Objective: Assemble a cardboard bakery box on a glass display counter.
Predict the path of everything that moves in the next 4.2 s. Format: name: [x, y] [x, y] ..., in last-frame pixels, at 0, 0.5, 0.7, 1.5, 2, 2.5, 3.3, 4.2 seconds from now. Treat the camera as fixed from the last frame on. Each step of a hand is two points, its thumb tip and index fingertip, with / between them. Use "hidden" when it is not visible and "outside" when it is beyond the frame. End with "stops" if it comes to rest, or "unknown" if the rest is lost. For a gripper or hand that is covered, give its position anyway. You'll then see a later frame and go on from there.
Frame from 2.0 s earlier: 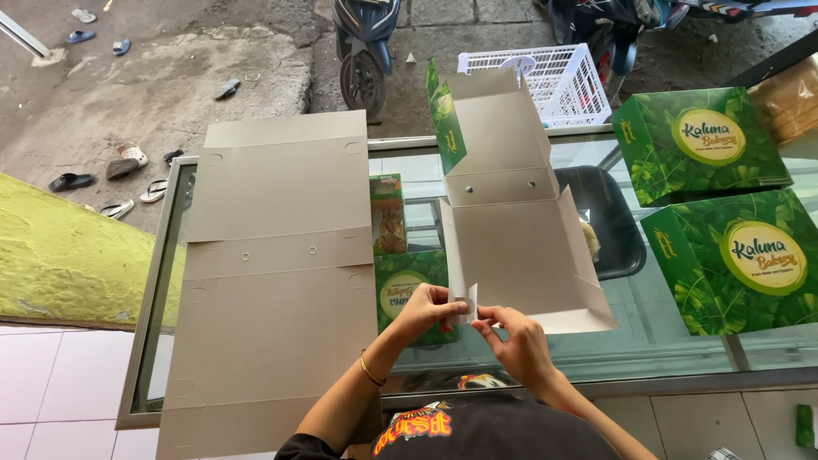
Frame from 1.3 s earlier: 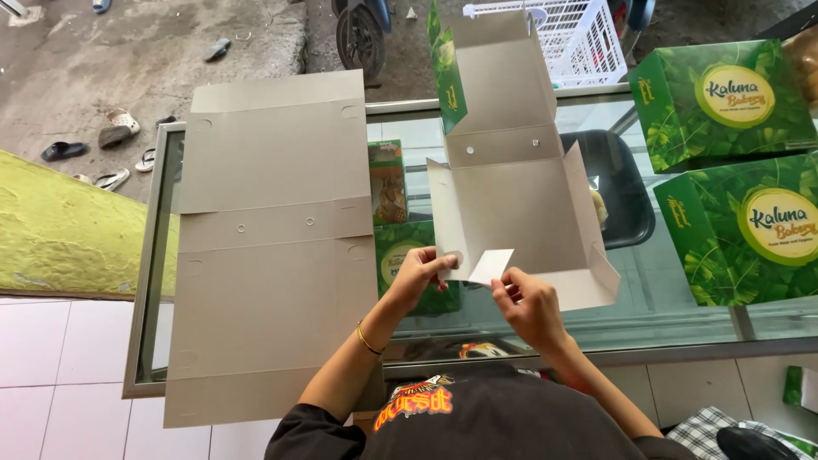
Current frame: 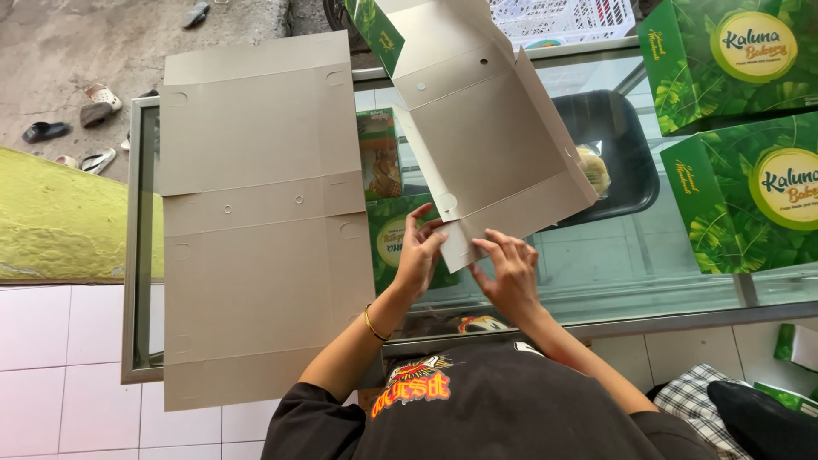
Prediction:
left hand: [445, 234]/[432, 206] [453, 235]/[467, 235] [450, 233]/[465, 235] [449, 231]/[444, 246] [455, 239]/[450, 266] [442, 228]/[450, 256] [450, 231]/[442, 263] [451, 234]/[440, 267]
right hand: [471, 264]/[478, 244] [466, 258]/[476, 255] [463, 262]/[472, 253] [452, 274]/[461, 255] [465, 259]/[463, 256] [473, 255]/[467, 255] [478, 248]/[500, 218] [573, 208]/[566, 233]

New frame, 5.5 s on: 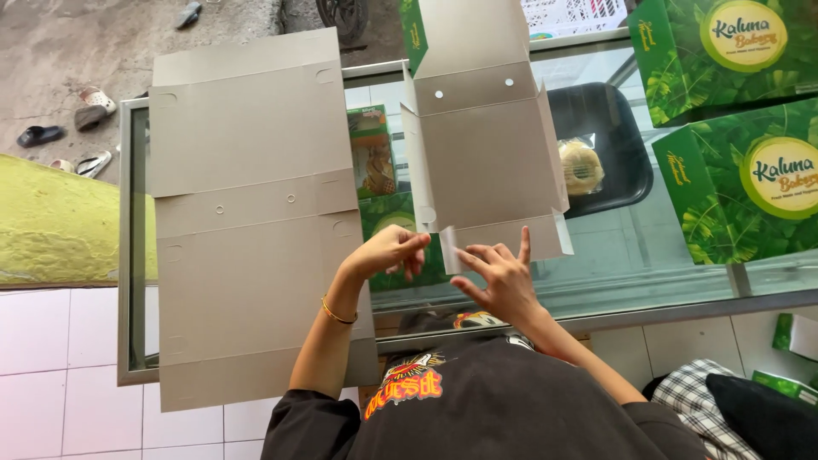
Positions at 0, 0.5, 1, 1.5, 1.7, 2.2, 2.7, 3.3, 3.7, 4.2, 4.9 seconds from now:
open green and grey cardboard bakery box: [479, 121] [481, 118] [477, 134] [476, 140] [475, 139] [478, 136] [480, 137] [477, 149] [478, 150] [479, 156] [480, 157]
left hand: [427, 244]/[422, 262] [418, 220]/[418, 226] [437, 247]/[436, 248] [442, 240]/[443, 242] [444, 242]/[443, 245] [451, 232]/[452, 240] [446, 232]/[451, 240] [450, 241]/[452, 251] [453, 244]/[437, 258] [457, 251]/[457, 254] [456, 251]/[443, 264]
right hand: [453, 280]/[461, 255] [451, 263]/[462, 255] [455, 254]/[460, 245] [452, 259]/[460, 240] [454, 258]/[458, 237] [458, 260]/[456, 241] [463, 249]/[461, 228] [458, 264]/[451, 243] [458, 245]/[457, 241] [453, 255]/[462, 258] [453, 255]/[461, 264]

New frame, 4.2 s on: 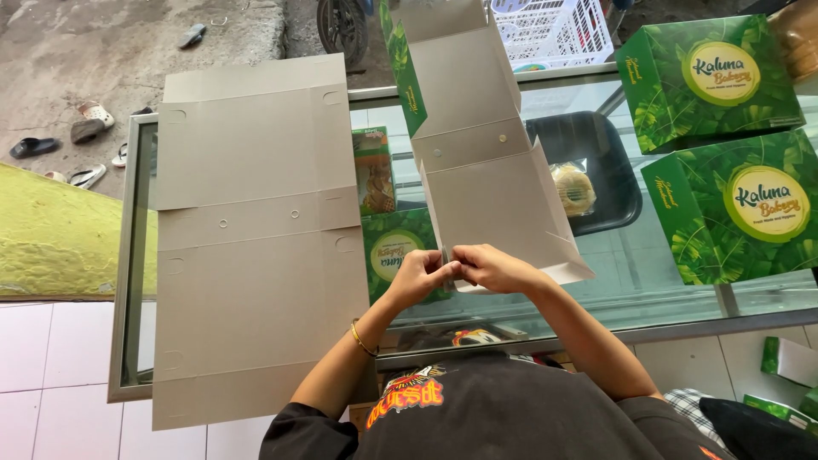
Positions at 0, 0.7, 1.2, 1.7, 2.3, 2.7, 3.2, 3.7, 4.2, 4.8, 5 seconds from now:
open green and grey cardboard bakery box: [478, 175] [478, 176] [465, 171] [460, 172] [462, 176] [461, 177] [461, 174] [464, 175] [467, 173] [459, 172] [455, 171]
left hand: [456, 266]/[456, 269] [454, 266]/[442, 278] [413, 246]/[405, 254] [501, 306]/[492, 287] [533, 286]/[514, 276] [532, 286]/[511, 274] [530, 280]/[527, 250] [530, 285]/[524, 257] [530, 287]/[522, 247] [525, 277]/[517, 245] [524, 278]/[517, 245]
right hand: [452, 269]/[460, 273] [451, 270]/[459, 279] [453, 271]/[444, 250] outside [532, 247]/[538, 203] [529, 254]/[528, 258] [538, 257]/[530, 260] [536, 263]/[529, 263] [535, 271]/[530, 272] [531, 253]/[522, 253] [530, 254]/[524, 259]

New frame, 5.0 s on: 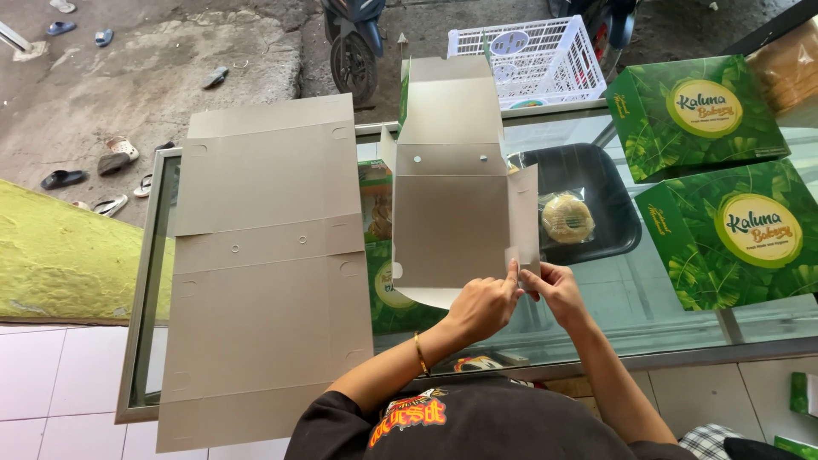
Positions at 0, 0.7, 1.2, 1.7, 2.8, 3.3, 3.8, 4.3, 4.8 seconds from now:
open green and grey cardboard bakery box: [452, 192] [452, 189] [454, 198] [458, 200] [460, 201] [457, 200] [462, 203] [467, 203] [470, 213]
left hand: [519, 294]/[512, 262] [522, 297]/[516, 258] [532, 320]/[515, 264] [532, 331]/[518, 268] [530, 331]/[515, 264] [545, 307]/[510, 301] [512, 286]/[505, 290] [498, 286]/[501, 290] [514, 292]/[508, 296]
right hand: [526, 271]/[520, 276] [538, 266]/[533, 270] [534, 277]/[528, 282] [539, 283]/[537, 290] [528, 282]/[526, 287] [520, 287]/[517, 293] [548, 300]/[539, 304] stops

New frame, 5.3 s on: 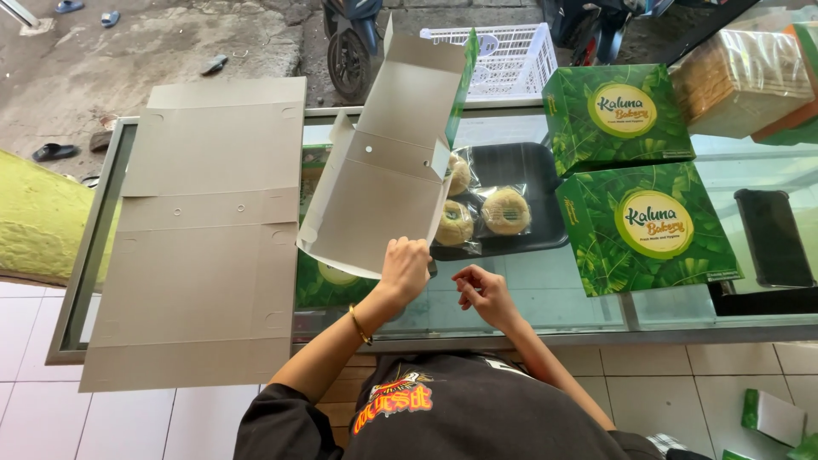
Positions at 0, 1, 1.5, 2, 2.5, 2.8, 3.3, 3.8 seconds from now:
open green and grey cardboard bakery box: [390, 183] [421, 186] [417, 197] [411, 187] [409, 205] [410, 213] [410, 212] [400, 232]
left hand: [424, 258]/[421, 260] [453, 267]/[438, 271] [440, 285]/[433, 281] [428, 275]/[420, 276] [425, 300]/[415, 299] [423, 305]/[418, 301] [427, 309]/[418, 303] [462, 274]/[455, 288]
right hand: [460, 284]/[456, 282] [464, 276]/[459, 267] [463, 260]/[460, 249] [461, 265]/[457, 256] [456, 271]/[453, 265] [456, 270]/[453, 265] [456, 270]/[453, 263] [457, 252]/[463, 230]

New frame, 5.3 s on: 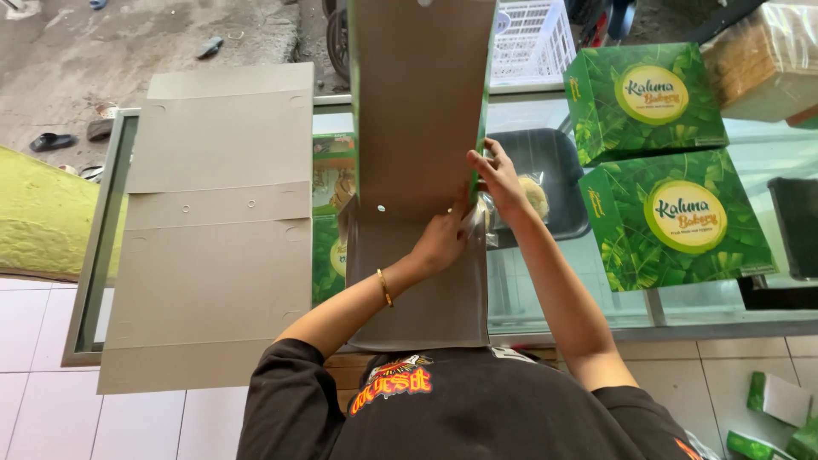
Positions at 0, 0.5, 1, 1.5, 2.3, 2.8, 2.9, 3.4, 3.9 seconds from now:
left hand: [461, 233]/[461, 182] [454, 245]/[432, 163] [406, 199]/[416, 176] [408, 208]/[412, 177] [388, 212]/[399, 187] [388, 214]/[401, 190] [388, 214]/[401, 190] [437, 242]/[430, 198] [467, 205]/[451, 199]
right hand: [472, 155]/[477, 139] [474, 144]/[461, 170] [475, 145]/[486, 141] [439, 206]/[415, 156] [447, 215]/[415, 186] [443, 220]/[415, 190] [441, 219]/[414, 189] [485, 228]/[491, 197] [454, 251]/[468, 218]

